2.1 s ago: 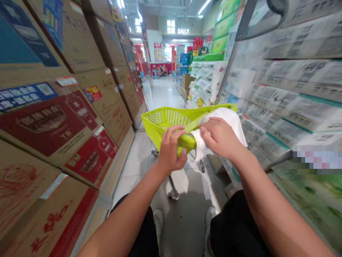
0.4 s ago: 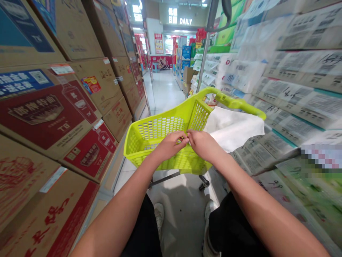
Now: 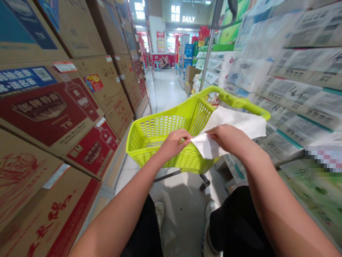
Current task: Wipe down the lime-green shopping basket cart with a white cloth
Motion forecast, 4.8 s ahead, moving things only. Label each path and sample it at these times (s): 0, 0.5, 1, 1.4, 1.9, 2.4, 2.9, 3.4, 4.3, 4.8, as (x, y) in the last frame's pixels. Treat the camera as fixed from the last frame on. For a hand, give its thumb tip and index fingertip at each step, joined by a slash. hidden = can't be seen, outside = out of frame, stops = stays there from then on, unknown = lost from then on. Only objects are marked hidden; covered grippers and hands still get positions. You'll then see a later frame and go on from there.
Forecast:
white cloth: (229, 130) (192, 149) (210, 144) (194, 151) (208, 142) (203, 143) (213, 138) (214, 139) (208, 137) (208, 136)
left hand: (192, 140)/(193, 142) (171, 133)/(174, 136) (182, 146)/(173, 153) (186, 142)/(180, 149) (182, 140)/(176, 142) (181, 142)/(171, 152) (181, 140)/(176, 146) unknown
right hand: (212, 135)/(210, 139) (187, 133)/(189, 129) (205, 124)/(215, 130) (183, 139)/(191, 143) (200, 129)/(208, 134) (180, 136)/(187, 139) (194, 130)/(200, 134) (200, 126)/(203, 130) (192, 130)/(195, 134) (194, 128)/(196, 130)

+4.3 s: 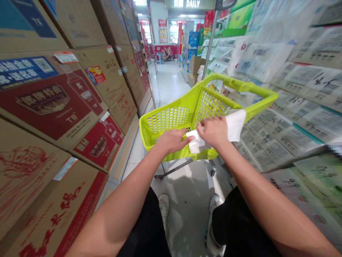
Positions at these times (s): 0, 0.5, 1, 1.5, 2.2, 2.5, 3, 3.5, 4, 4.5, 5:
lime-green shopping cart: (192, 119) (192, 119) (194, 114) (193, 113) (192, 113) (190, 113) (187, 115) (186, 115) (186, 114) stops
white cloth: (216, 131) (216, 130) (187, 143) (180, 146) (193, 142) (205, 131) (202, 136) stops
left hand: (193, 137)/(185, 135) (180, 135)/(174, 140) (159, 119)/(162, 115) (160, 132)/(160, 129) (166, 147)/(165, 142) (173, 155)/(169, 149) (178, 156)/(173, 148) (175, 151)/(169, 145) (182, 150)/(178, 141) (182, 150)/(181, 146) (187, 144)/(171, 148)
right hand: (199, 124)/(202, 128) (201, 121)/(203, 124) (178, 132)/(183, 133) (168, 143)/(174, 142) (188, 135)/(191, 137) (200, 127)/(197, 130) (192, 133)/(193, 135) (193, 153)/(194, 148) (188, 151)/(194, 148) (188, 148)/(196, 149) (190, 150)/(197, 153)

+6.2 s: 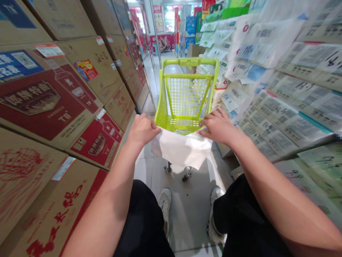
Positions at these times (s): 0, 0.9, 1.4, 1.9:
lime-green shopping cart: (186, 104) (186, 106) (180, 106) (177, 103)
white cloth: (183, 147) (183, 149) (193, 144) (187, 142)
left hand: (158, 129)/(155, 132) (161, 131)/(163, 120) (172, 133)/(166, 123) unknown
right hand: (200, 130)/(200, 127) (172, 147)/(181, 146) (187, 145)/(195, 142) (174, 143)/(178, 139)

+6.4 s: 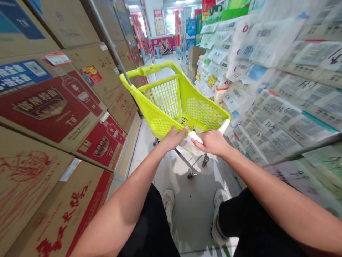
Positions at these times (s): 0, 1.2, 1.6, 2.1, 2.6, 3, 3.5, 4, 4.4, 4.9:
lime-green shopping cart: (175, 111) (164, 113) (169, 116) (171, 117) (166, 117) (166, 119) (170, 117) (170, 117) (170, 117) (166, 118)
white cloth: (203, 141) (207, 134) (199, 138) (197, 138) (196, 139) (207, 137) (191, 140) (208, 140) (190, 140) (200, 141)
left hand: (187, 127)/(187, 131) (173, 126)/(173, 119) (166, 119)/(166, 118) (168, 117)/(163, 125) (158, 114)/(153, 121) (162, 115)/(157, 123) (166, 118)/(162, 125) (167, 118)/(164, 126) (166, 119)/(164, 127) (156, 115)/(155, 125)
right hand: (193, 140)/(200, 139) (176, 127)/(177, 125) (185, 132)/(193, 126) (177, 132)/(190, 132) (179, 131)/(189, 133) (189, 130)/(199, 130) (175, 131)/(183, 133) (190, 132)/(195, 133) (173, 131)/(179, 134) (183, 134)/(189, 134)

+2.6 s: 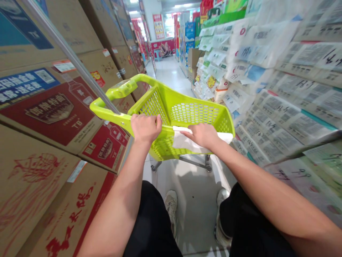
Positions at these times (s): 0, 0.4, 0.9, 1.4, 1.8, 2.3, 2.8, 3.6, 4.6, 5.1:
lime-green shopping cart: (168, 119) (168, 120) (172, 119) (172, 119) (172, 119) (168, 119) (169, 120) (174, 119) (168, 118) (159, 118)
white cloth: (198, 139) (209, 137) (193, 141) (209, 140) (192, 141) (202, 141) (190, 140) (193, 139) (193, 137) (195, 139)
left hand: (160, 116)/(156, 123) (165, 117)/(160, 125) (168, 120)/(164, 127) (169, 120)/(166, 127) (169, 121)/(166, 128) (158, 117)/(158, 127) (162, 119)/(161, 129) (176, 125)/(170, 132) (160, 121)/(157, 129) (145, 116)/(146, 123)
right hand: (181, 132)/(191, 134) (191, 131)/(200, 131) (177, 132)/(185, 134) (191, 133)/(196, 134) (175, 132)/(181, 135) (185, 135)/(191, 135) (173, 133)/(178, 131) (173, 129)/(180, 132) (174, 132)/(183, 131) (192, 130)/(200, 134)

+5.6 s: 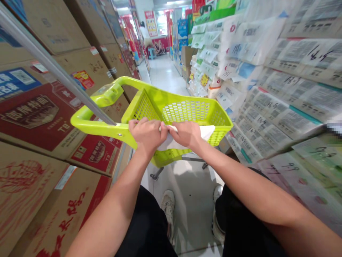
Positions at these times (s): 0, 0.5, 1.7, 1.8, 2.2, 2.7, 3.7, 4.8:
lime-green shopping cart: (163, 119) (162, 115) (163, 116) (165, 116) (171, 114) (170, 112) (166, 112) (173, 112)
white cloth: (186, 137) (200, 131) (196, 121) (198, 121) (176, 125) (187, 122) (209, 119) (218, 113)
left hand: (162, 123)/(160, 132) (159, 114)/(157, 122) (129, 117)/(102, 105) (125, 117)/(102, 105) (134, 117)/(122, 111) (127, 127)/(128, 121) (172, 124)/(156, 108) (134, 111)/(128, 100)
right hand: (169, 126)/(177, 130) (197, 119)/(202, 125) (193, 113)/(197, 116) (195, 112)/(198, 116) (171, 112)/(171, 116) (185, 105)/(183, 113) (230, 95)/(206, 103) (230, 95)/(226, 110)

